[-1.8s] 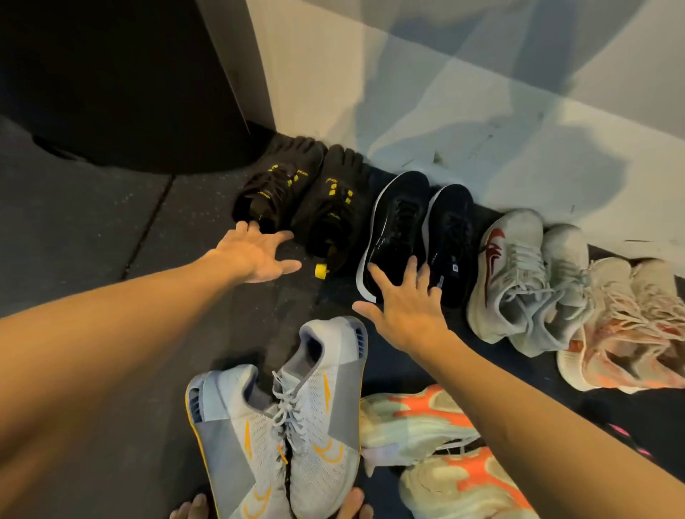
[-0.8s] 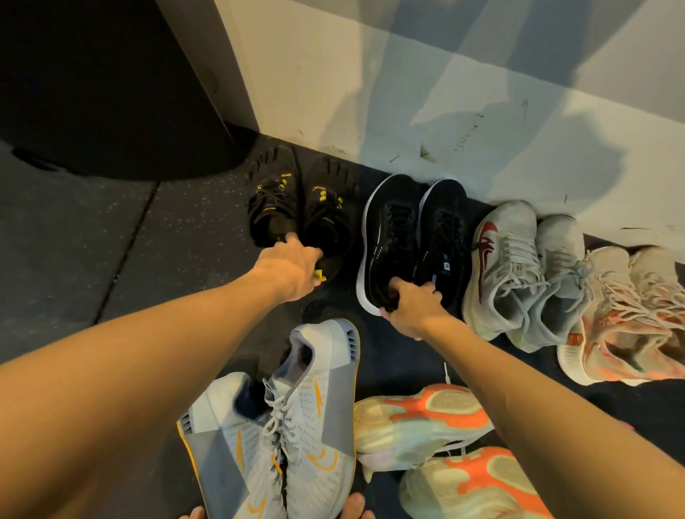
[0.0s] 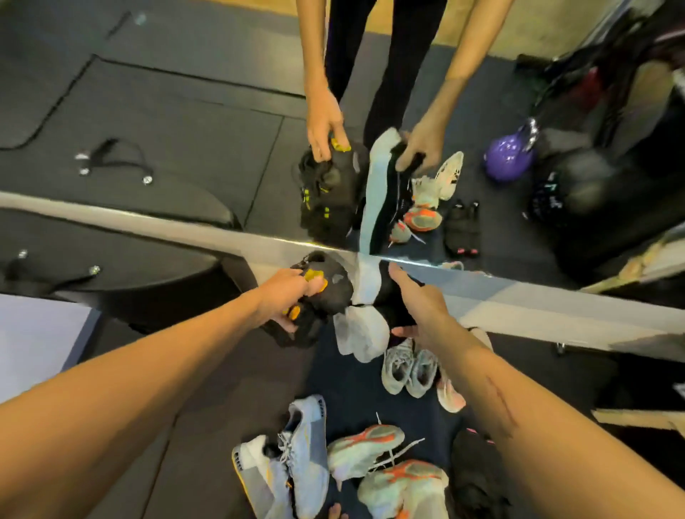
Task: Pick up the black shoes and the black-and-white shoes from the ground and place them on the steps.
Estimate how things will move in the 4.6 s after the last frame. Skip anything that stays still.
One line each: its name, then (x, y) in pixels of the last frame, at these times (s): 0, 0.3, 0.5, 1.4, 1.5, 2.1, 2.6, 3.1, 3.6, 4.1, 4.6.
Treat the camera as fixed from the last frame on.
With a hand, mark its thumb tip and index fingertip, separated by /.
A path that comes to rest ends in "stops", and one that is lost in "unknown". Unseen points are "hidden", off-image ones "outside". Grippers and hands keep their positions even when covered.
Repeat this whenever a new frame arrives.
pair of black toe shoes with yellow accents: (316, 296) (317, 258) (299, 275) hidden hidden hidden hidden hidden hidden hidden hidden
pair of black sneakers with white soles: (372, 308) (429, 325) (555, 396) hidden hidden hidden hidden hidden hidden hidden hidden
left hand: (319, 280)/(317, 286) (325, 198)/(319, 218) (375, 154)/(354, 185) unknown
right hand: (390, 264)/(397, 288) (494, 219)/(495, 270) outside unknown

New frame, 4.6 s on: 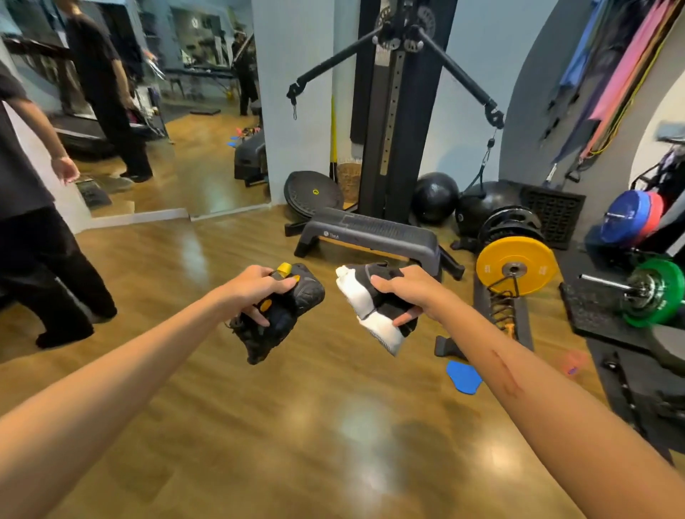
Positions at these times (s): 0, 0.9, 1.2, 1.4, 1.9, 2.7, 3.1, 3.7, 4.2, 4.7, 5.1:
pair of black toe shoes with yellow accents: (278, 308) (293, 184) (308, 183) (313, 181) (322, 182) (333, 212) (332, 215) (333, 214) (333, 213) (334, 207) (335, 208)
pair of black sneakers with white soles: (378, 305) (346, 181) (353, 181) (356, 174) (358, 176) (358, 210) stops
left hand: (299, 274)/(292, 281) (302, 176)/(297, 174) (314, 178)/(311, 174) (319, 176)/(316, 176) (327, 177)/(326, 176) (328, 214)/(329, 213) (332, 219)/(329, 219) (331, 219)/(331, 216) (322, 215)/(326, 216) (335, 210)/(336, 209) (348, 217)/(349, 218)
right hand: (369, 275)/(377, 279) (342, 167)/(347, 174) (348, 175)/(354, 176) (352, 169)/(357, 170) (354, 174)/(358, 175) (356, 215)/(357, 216) (350, 219)/(352, 222) (347, 220)/(353, 219) (336, 217)/(335, 218) (344, 212)/(344, 213) (359, 218)/(360, 220)

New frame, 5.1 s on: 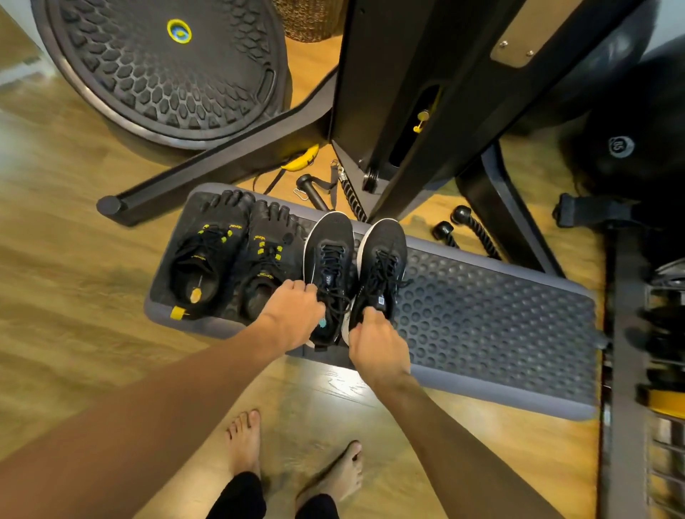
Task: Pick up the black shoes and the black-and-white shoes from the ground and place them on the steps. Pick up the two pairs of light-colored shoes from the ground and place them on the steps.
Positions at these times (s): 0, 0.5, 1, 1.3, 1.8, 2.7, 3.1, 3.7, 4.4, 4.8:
pair of black sneakers with white soles: (354, 278) (362, 281) (484, 351) (484, 351) (484, 351) hidden hidden hidden hidden hidden
left hand: (310, 312)/(313, 300) (311, 316)/(317, 293) (442, 259)/(442, 227) unknown
right hand: (358, 324)/(364, 322) (352, 344)/(363, 340) (449, 257)/(452, 240) unknown

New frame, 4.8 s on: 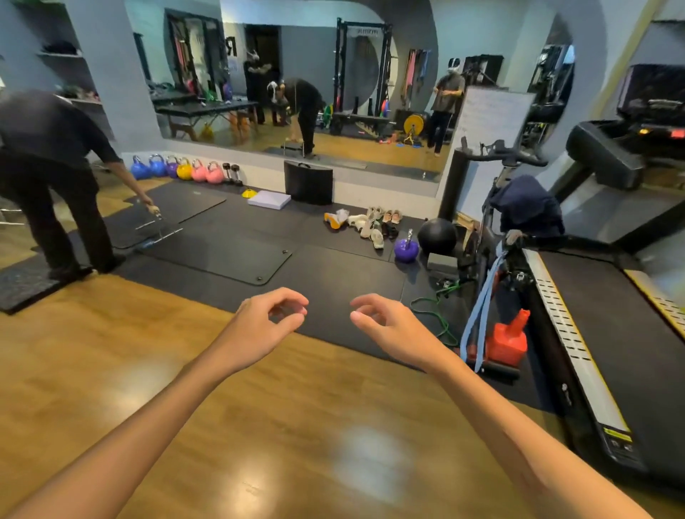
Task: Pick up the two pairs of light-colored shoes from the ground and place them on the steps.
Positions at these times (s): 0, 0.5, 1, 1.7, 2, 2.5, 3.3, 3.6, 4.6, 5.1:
left hand: (298, 319)/(308, 309) (307, 211)/(312, 207) (332, 165)/(337, 162) (351, 144)/(355, 142) (362, 130)/(364, 130) (371, 131)/(373, 130) (384, 145)/(381, 146) (385, 166)/(383, 168) (379, 215)/(376, 215) (377, 215)/(375, 216)
right hand: (352, 314)/(348, 307) (337, 207)/(340, 202) (358, 175)/(361, 172) (369, 150)/(369, 149) (375, 134)/(375, 133) (391, 140)/(391, 140) (394, 148)/(396, 150) (394, 169)/(396, 169) (387, 217)/(388, 218) (390, 218)/(390, 220)

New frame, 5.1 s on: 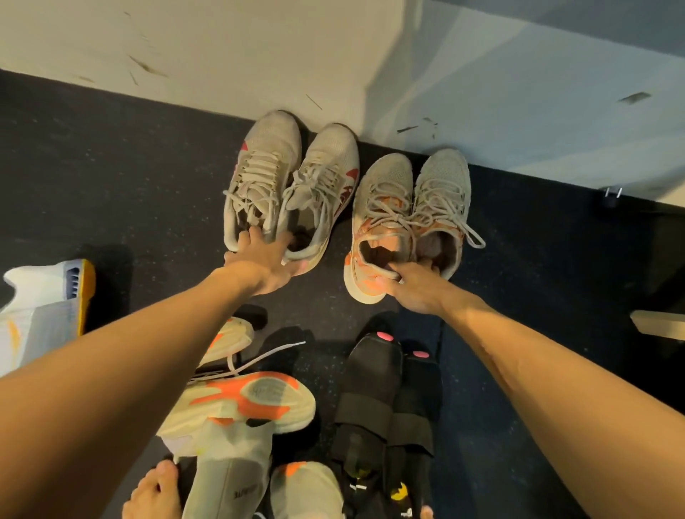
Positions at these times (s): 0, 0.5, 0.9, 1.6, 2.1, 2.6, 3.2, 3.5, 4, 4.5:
pair of light grey sneakers with red logo: (289, 193) (342, 164) hidden hidden hidden hidden hidden hidden hidden hidden
pair of beige and peach sneakers: (409, 223) (635, 304) hidden hidden hidden hidden hidden hidden hidden hidden
left hand: (301, 261)/(288, 238) (388, 54)/(352, 134) unknown
right hand: (386, 276)/(385, 262) outside/(643, 239) unknown

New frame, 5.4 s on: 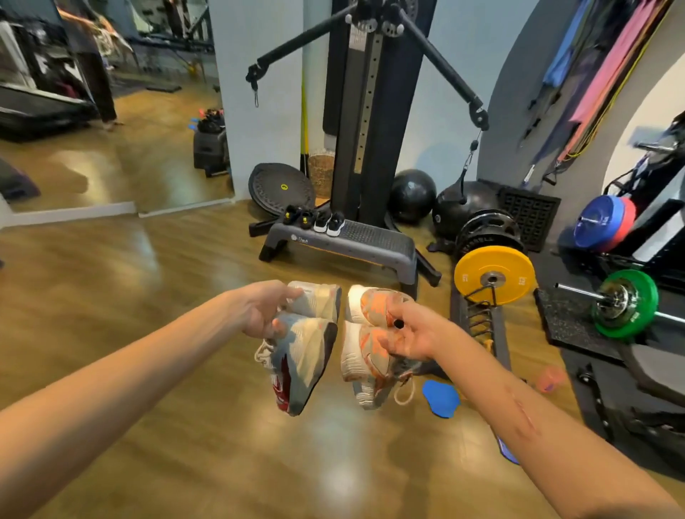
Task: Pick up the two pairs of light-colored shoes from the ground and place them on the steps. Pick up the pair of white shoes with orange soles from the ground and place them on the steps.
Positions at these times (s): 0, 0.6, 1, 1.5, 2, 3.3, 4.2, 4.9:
pair of light grey sneakers with red logo: (302, 342) (316, 210) (344, 192) (362, 187) (361, 215) (375, 152) hidden hidden
pair of beige and peach sneakers: (378, 342) (370, 213) (390, 194) (398, 185) (390, 218) (393, 157) hidden hidden
left hand: (307, 294)/(307, 309) (335, 202)/(327, 207) (357, 190)/(349, 192) (367, 188)/(365, 189) (360, 218)/(362, 216) (408, 126)/(411, 130) (520, 136)/(530, 141) (632, 274)/(651, 291)
right hand: (381, 302)/(377, 313) (370, 213)/(373, 225) (383, 199)/(386, 205) (393, 195)/(399, 193) (386, 225)/(387, 228) (418, 129)/(416, 135) (524, 146)/(529, 153) (621, 287)/(638, 316)

